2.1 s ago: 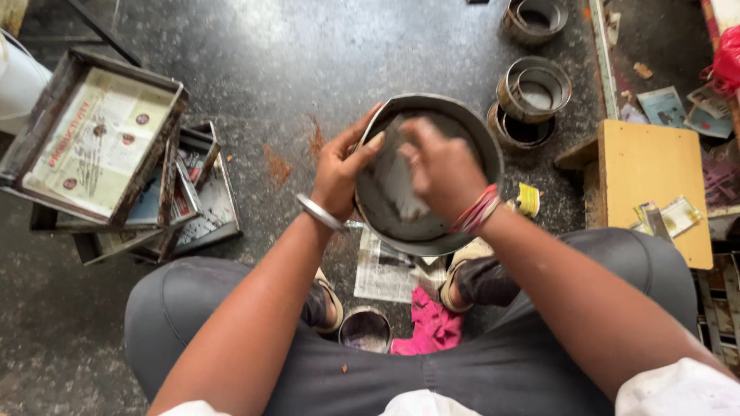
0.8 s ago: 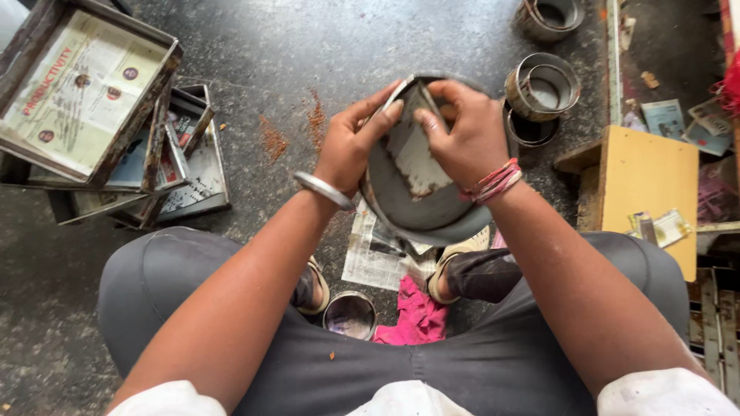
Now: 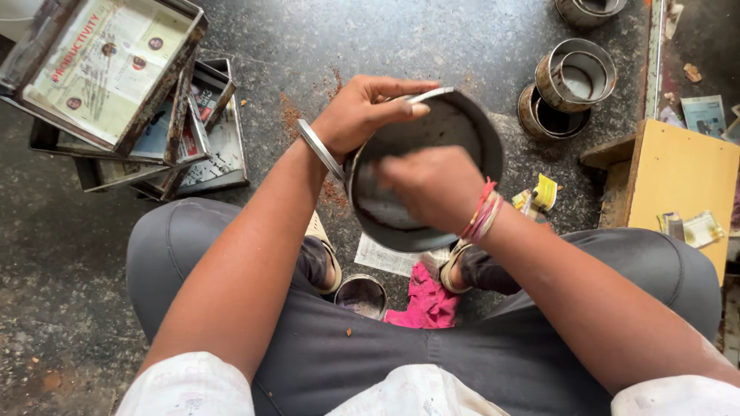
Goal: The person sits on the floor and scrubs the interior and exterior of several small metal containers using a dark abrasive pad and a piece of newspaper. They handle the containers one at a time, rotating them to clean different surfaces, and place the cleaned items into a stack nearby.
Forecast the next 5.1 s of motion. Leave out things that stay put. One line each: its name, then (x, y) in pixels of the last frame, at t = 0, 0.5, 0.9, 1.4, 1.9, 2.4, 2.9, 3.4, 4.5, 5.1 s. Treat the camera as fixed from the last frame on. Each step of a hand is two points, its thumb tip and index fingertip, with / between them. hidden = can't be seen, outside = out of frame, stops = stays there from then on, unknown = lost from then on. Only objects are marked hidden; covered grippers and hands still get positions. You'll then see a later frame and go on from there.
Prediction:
large round metal cake pan: (425, 170) (435, 158) (408, 166) (416, 140) (415, 62) (363, 48) (357, 67) (355, 64) (395, 67) (394, 57)
flat metal scraper: (387, 191) (391, 167) (402, 129) (407, 160) (550, 39) (473, 77) (464, 109) (528, 98) (396, 233) (389, 250)
left hand: (422, 115)/(439, 93) (418, 105)/(434, 83) (406, 100)/(422, 90) (406, 92)/(414, 64) (407, 110)/(415, 40) (405, 88)/(445, 57) (393, 95)/(425, 50) (305, 29)/outside (392, 44)/(370, 42) (387, 71)/outside
right hand: (399, 184)/(395, 176) (395, 173)/(397, 161) (429, 151)/(402, 140) (437, 150)/(420, 137) (566, 47)/(571, 37) (498, 66)/(493, 46) (492, 79)/(485, 52) (542, 92)/(542, 80) (412, 216)/(411, 209) (447, 226)/(448, 228)

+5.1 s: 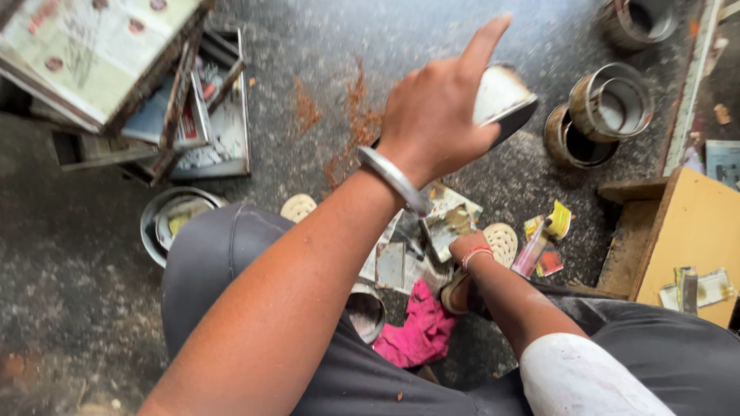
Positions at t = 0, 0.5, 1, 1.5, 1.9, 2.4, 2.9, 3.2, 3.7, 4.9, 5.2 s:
large round metal cake pan: (497, 106) (495, 162) (535, 166) (542, 155) (528, 163) (555, 139) (550, 162) (588, 154) (589, 154) (599, 128) (559, 128)
left hand: (482, 118)/(501, 13) (493, 114)/(475, 74) (510, 123)/(495, 79) (520, 122)/(501, 69) (516, 120)/(498, 67) (515, 113)/(507, 55) (518, 133)/(544, 60) (528, 141)/(565, 59) (537, 153)/(583, 66) (542, 137)/(583, 40) (526, 126)/(555, 33)
right hand: (460, 251)/(460, 253) (652, 129)/(609, 145) (513, 220)/(498, 172) (523, 183)/(518, 172) (508, 193)/(503, 186) (511, 215)/(481, 173) (479, 245)/(486, 207) (447, 237)/(456, 187) (459, 230)/(471, 175) (458, 235)/(460, 184) (482, 218)/(477, 175)

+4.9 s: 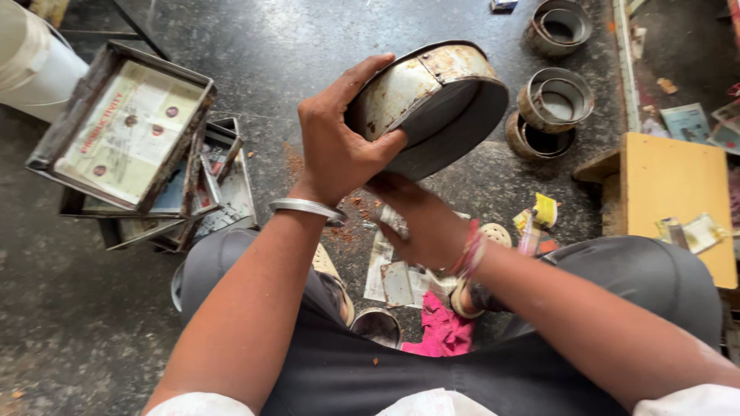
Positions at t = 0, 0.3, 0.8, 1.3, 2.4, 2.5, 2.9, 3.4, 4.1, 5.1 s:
large round metal cake pan: (428, 111) (409, 119) (413, 134) (419, 128) (430, 110) (427, 107) (418, 122) (438, 91) (395, 127) (379, 132)
left hand: (394, 128)/(387, 57) (387, 123)/(377, 57) (392, 127)/(382, 72) (387, 120)/(374, 68) (387, 120)/(373, 96) (392, 125)/(374, 98) (389, 119)/(369, 97) (413, 115)/(389, 83) (375, 122)/(360, 91) (344, 118)/(334, 93)
right hand: (388, 225)/(377, 183) (412, 209)/(399, 175) (440, 168)/(461, 166) (404, 204)/(418, 189) (388, 207)/(388, 166) (382, 218)/(376, 175) (385, 218)/(368, 183) (400, 186)/(387, 167) (395, 203)/(380, 176) (384, 212)/(362, 188)

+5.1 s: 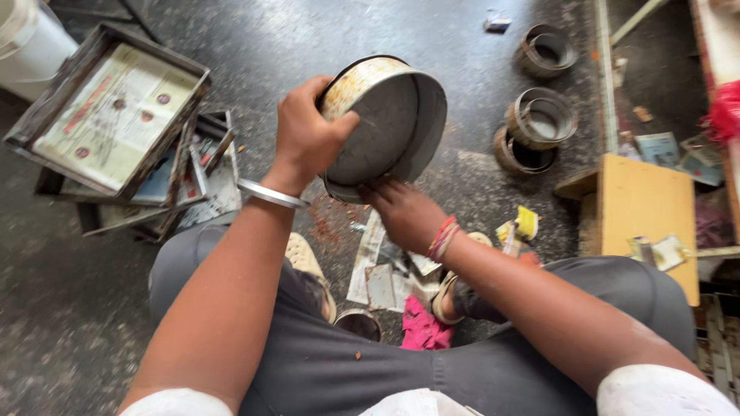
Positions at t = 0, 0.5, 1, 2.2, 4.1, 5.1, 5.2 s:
large round metal cake pan: (384, 127) (401, 108) (372, 102) (382, 88) (372, 143) (429, 153) (428, 141)
round newspaper piece: hidden hidden hidden hidden (578, 289) (508, 63) (470, 57)
left hand: (351, 111)/(342, 85) (374, 108)/(360, 69) (358, 81)/(339, 53) (388, 84)/(366, 67) (350, 140)/(346, 143) (412, 124)/(385, 126) (410, 116)/(384, 122)
right hand: (382, 207)/(362, 183) (372, 213)/(361, 175) (455, 191)/(459, 190) (425, 198)/(405, 181) (569, 310)/(575, 311) (531, 69)/(537, 67) (488, 107)/(490, 102)

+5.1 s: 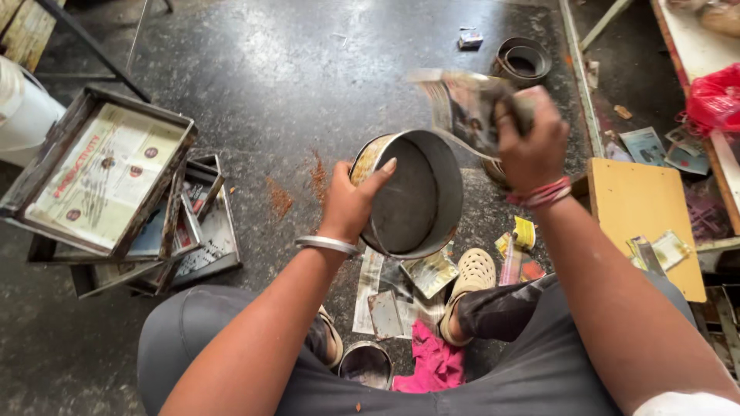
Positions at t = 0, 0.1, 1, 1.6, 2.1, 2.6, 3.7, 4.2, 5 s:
large round metal cake pan: (407, 194) (405, 183) (419, 175) (410, 153) (248, 236) (186, 313) stops
round newspaper piece: (468, 110) (433, 105) (413, 173) (410, 157) (246, 243) (181, 314) stops
small round metal tin: (527, 119) (527, 119) (527, 119) (527, 119) (527, 119) (527, 119) (527, 119) (527, 119) (464, 195)
medium round metal tin: (520, 115) (520, 115) (520, 115) (520, 115) (520, 115) (520, 115) (520, 115) (470, 126) (479, 181)
dark nested round metal tins: (514, 144) (514, 144) (514, 144) hidden hidden hidden (495, 148) (453, 193) (453, 193)
left hand: (389, 165)/(365, 167) (386, 157)/(363, 163) (399, 151)/(378, 149) (376, 86)/(306, 54) unknown
right hand: (496, 104)/(502, 101) (460, 142)/(462, 136) (407, 218)/(399, 149) (480, 153)/(477, 165) (299, 216)/(304, 218) (328, 242)/(330, 239) (470, 185)/(485, 162) (458, 157)/(479, 128) (471, 176)/(476, 177)

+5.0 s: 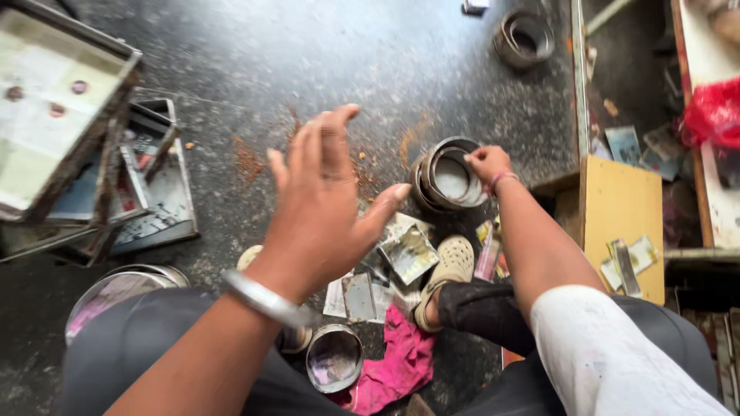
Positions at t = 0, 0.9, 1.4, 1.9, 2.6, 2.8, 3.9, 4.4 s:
flat metal scraper: (358, 296) (358, 296) (358, 296) (364, 265) (453, 208) (458, 186) (461, 131) (482, 130)
small round metal tin: (453, 174) (451, 80) (353, 106) (362, 129) (373, 160) (393, 161) (408, 156) (412, 140)
left hand: (403, 190)/(352, 105) (395, 127)/(330, 62) (329, 90)/(313, 97) unknown
right hand: (466, 157)/(470, 157) (447, 115)/(447, 107) (364, 203)/(378, 181) (354, 291)/(381, 267) (467, 194)/(464, 164) (470, 173)/(472, 146) (450, 146)/(456, 127) (463, 134)/(465, 128)

